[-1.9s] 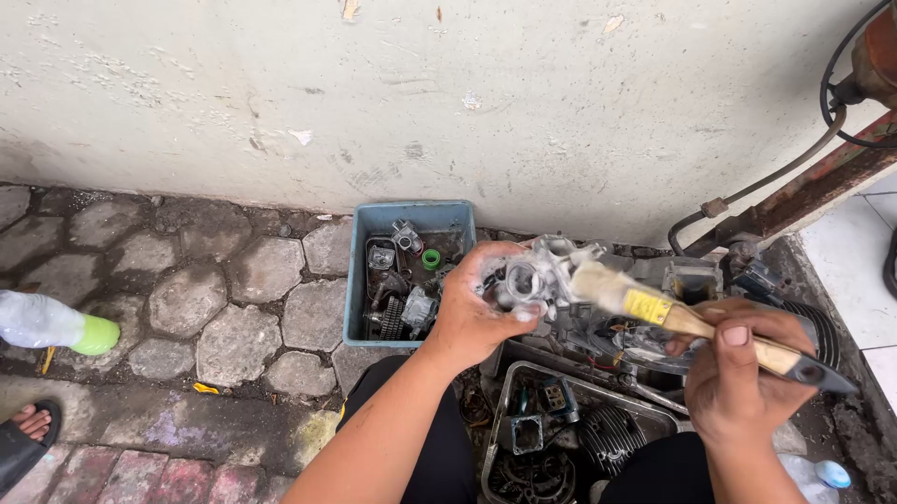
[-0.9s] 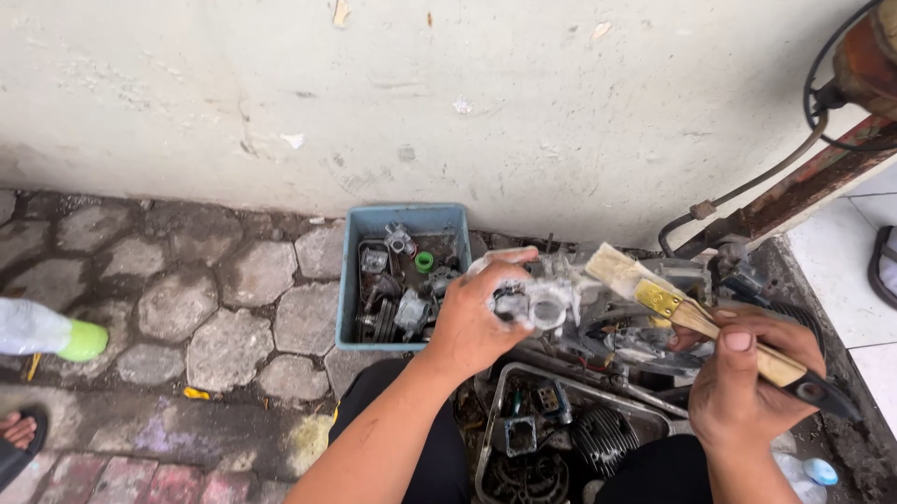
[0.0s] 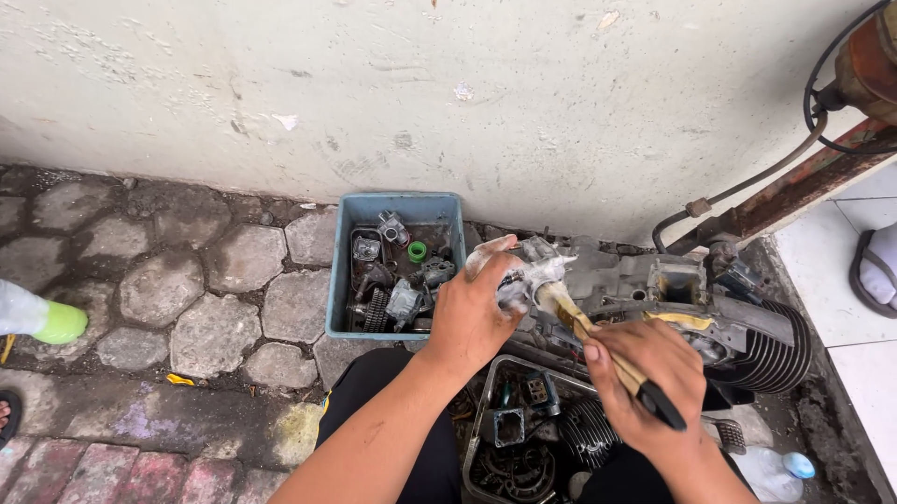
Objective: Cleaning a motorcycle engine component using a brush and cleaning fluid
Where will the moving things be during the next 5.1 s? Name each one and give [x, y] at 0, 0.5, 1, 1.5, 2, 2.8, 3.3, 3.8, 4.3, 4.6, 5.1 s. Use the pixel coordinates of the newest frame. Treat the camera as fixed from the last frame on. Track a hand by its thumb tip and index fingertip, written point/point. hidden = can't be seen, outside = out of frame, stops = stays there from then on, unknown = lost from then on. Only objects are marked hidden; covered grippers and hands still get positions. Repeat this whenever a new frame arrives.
left hand: [517, 307]/[514, 271] [537, 322]/[533, 272] [542, 311]/[533, 275] [516, 282]/[495, 228] [501, 249]/[495, 239] [464, 236]/[498, 243] [490, 247]/[515, 249] [491, 249]/[526, 258] [479, 250]/[521, 264] [463, 238]/[518, 245] [481, 266]/[530, 258]
right hand: [590, 353]/[593, 349] [553, 345]/[558, 348] [662, 392]/[662, 401] [671, 317]/[667, 292] [569, 369]/[571, 357] [588, 358]/[586, 348] [556, 347]/[556, 329] [551, 342]/[555, 331] [553, 343]/[558, 322] [652, 375]/[652, 364] [588, 369]/[581, 373]

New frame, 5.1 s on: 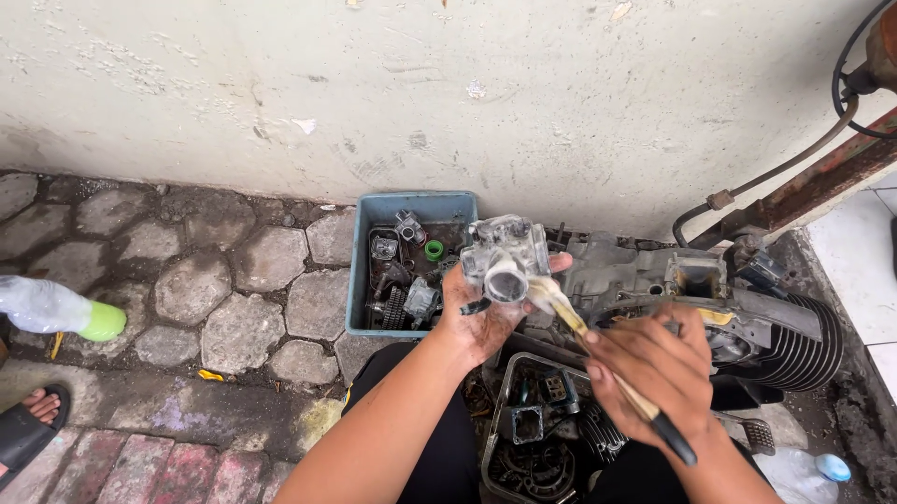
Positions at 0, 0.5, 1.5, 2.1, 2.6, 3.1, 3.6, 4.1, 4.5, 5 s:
left hand: [488, 265]/[537, 257] [520, 274]/[531, 243] [508, 252]/[506, 224] [490, 249]/[524, 240] [510, 254]/[515, 219] [519, 305]/[543, 237] [524, 297]/[544, 224] [469, 313]/[512, 261] [463, 306]/[498, 255] [471, 300]/[492, 257]
right hand: [594, 366]/[588, 370] [637, 348]/[633, 342] [619, 337]/[617, 331] [590, 355]/[591, 346] [577, 347]/[582, 333] [679, 327]/[681, 320] [628, 313]/[631, 307] [614, 321]/[615, 310] [545, 303]/[546, 310] [543, 311]/[541, 311]

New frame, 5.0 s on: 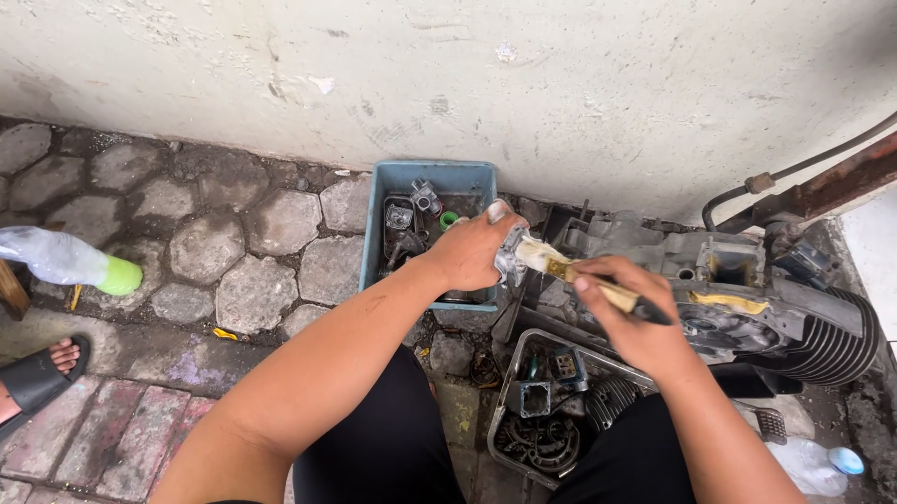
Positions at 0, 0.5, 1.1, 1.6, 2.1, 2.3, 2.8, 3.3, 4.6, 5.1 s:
left hand: [493, 269]/[517, 226] [504, 261]/[530, 241] [505, 271]/[549, 232] [509, 266]/[552, 216] [520, 273]/[559, 217] [515, 274]/[554, 227] [516, 274]/[546, 225] [515, 265]/[543, 222] [529, 288]/[564, 231] [528, 290]/[585, 237]
right hand: [574, 283]/[572, 284] [589, 283]/[587, 289] [641, 271]/[635, 277] [653, 263]/[640, 267] [641, 271]/[631, 272] [629, 278]/[621, 274] [612, 285]/[611, 293] [629, 285]/[623, 291] [619, 284]/[609, 290] [603, 279]/[595, 281]

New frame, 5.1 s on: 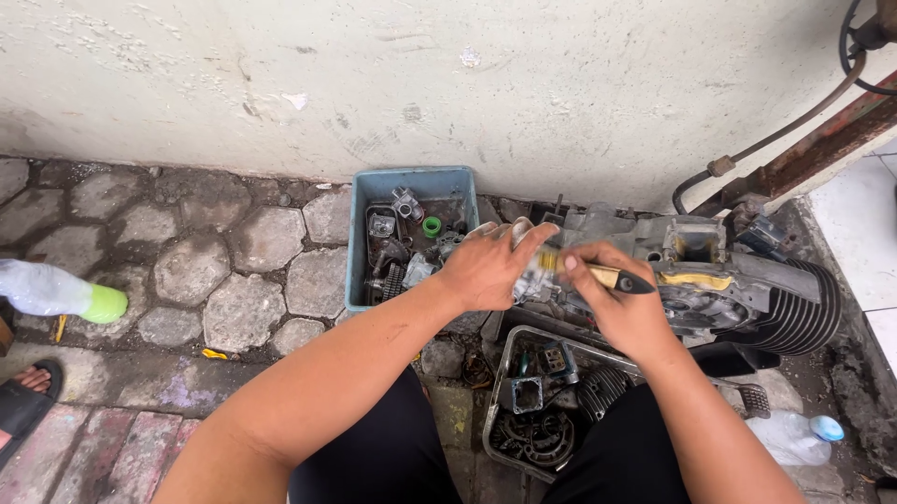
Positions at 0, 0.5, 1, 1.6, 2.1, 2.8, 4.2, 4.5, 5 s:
left hand: [500, 283]/[550, 227] [504, 281]/[540, 214] [506, 267]/[532, 204] [495, 257]/[508, 204] [490, 231]/[495, 204] [540, 228]/[518, 217] [538, 205]/[507, 208] stops
right hand: [564, 264]/[557, 267] [577, 272]/[574, 275] [593, 261]/[590, 270] [597, 254]/[588, 257] [609, 240]/[600, 232] [543, 282]/[544, 270] [560, 305]/[554, 295] [587, 286]/[574, 277] [533, 290]/[543, 288]

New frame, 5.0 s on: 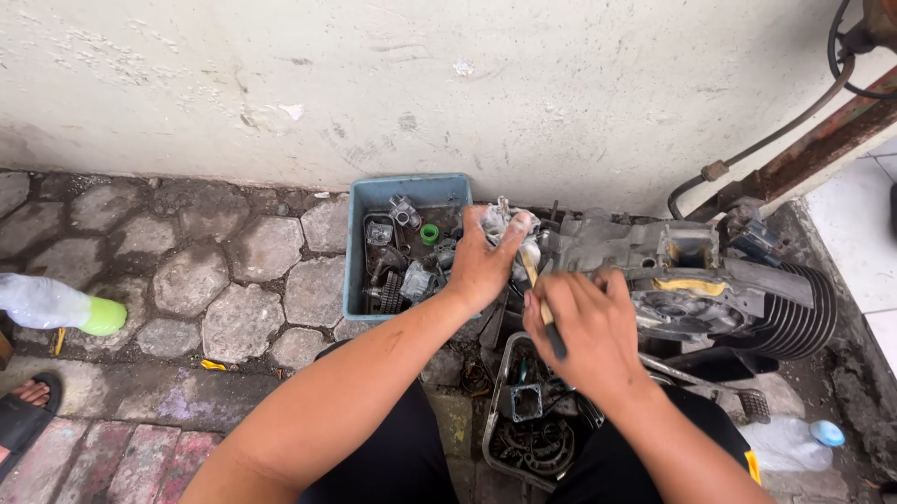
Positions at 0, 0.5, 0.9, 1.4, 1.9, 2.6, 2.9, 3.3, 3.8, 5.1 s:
left hand: [535, 218]/[503, 221] [536, 221]/[508, 224] [542, 220]/[510, 224] [540, 220]/[509, 220] [506, 198]/[500, 221] [493, 196]/[497, 202] [493, 196]/[481, 209] [466, 190]/[505, 198] [480, 198]/[536, 207] [462, 195]/[463, 191]
right hand: [529, 302]/[539, 299] [526, 284]/[540, 284] [539, 294]/[553, 311] [553, 290]/[559, 295] [651, 259]/[622, 269] [630, 271]/[606, 276] [615, 280]/[597, 286] [567, 305]/[557, 301] [519, 289]/[521, 281] [535, 298]/[528, 288]

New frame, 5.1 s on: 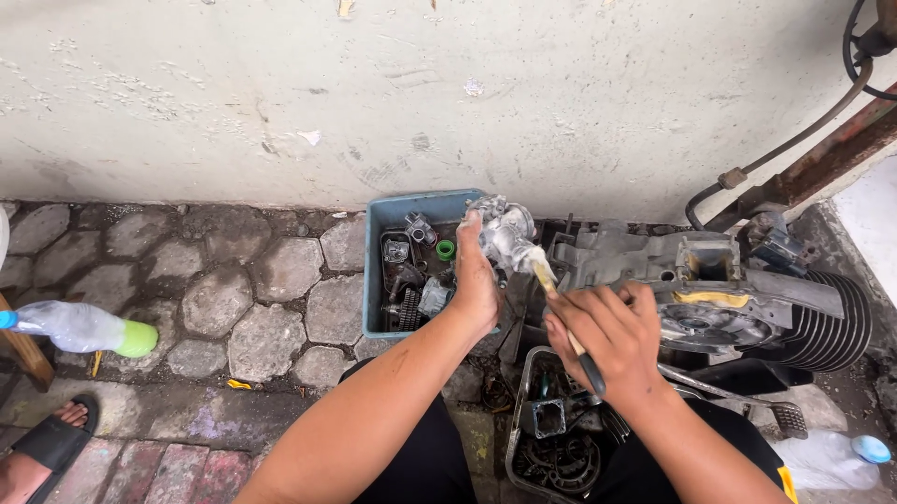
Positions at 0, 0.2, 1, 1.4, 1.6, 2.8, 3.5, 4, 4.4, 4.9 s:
left hand: [473, 218]/[474, 211] [476, 213]/[527, 211] [546, 259]/[548, 238] [544, 254]/[531, 230] [538, 237]/[529, 226] [556, 260]/[560, 250] [556, 264]/[558, 261] [556, 260]/[558, 256] [528, 234]/[532, 249] [538, 250]/[539, 251]
right hand: [548, 318]/[541, 308] [591, 323]/[582, 323] [628, 297]/[620, 277] [633, 299]/[622, 292] [624, 304]/[611, 306] [582, 315]/[578, 311] [618, 322]/[612, 329] [626, 340]/[618, 343] [620, 319]/[609, 313] [596, 313]/[587, 317]

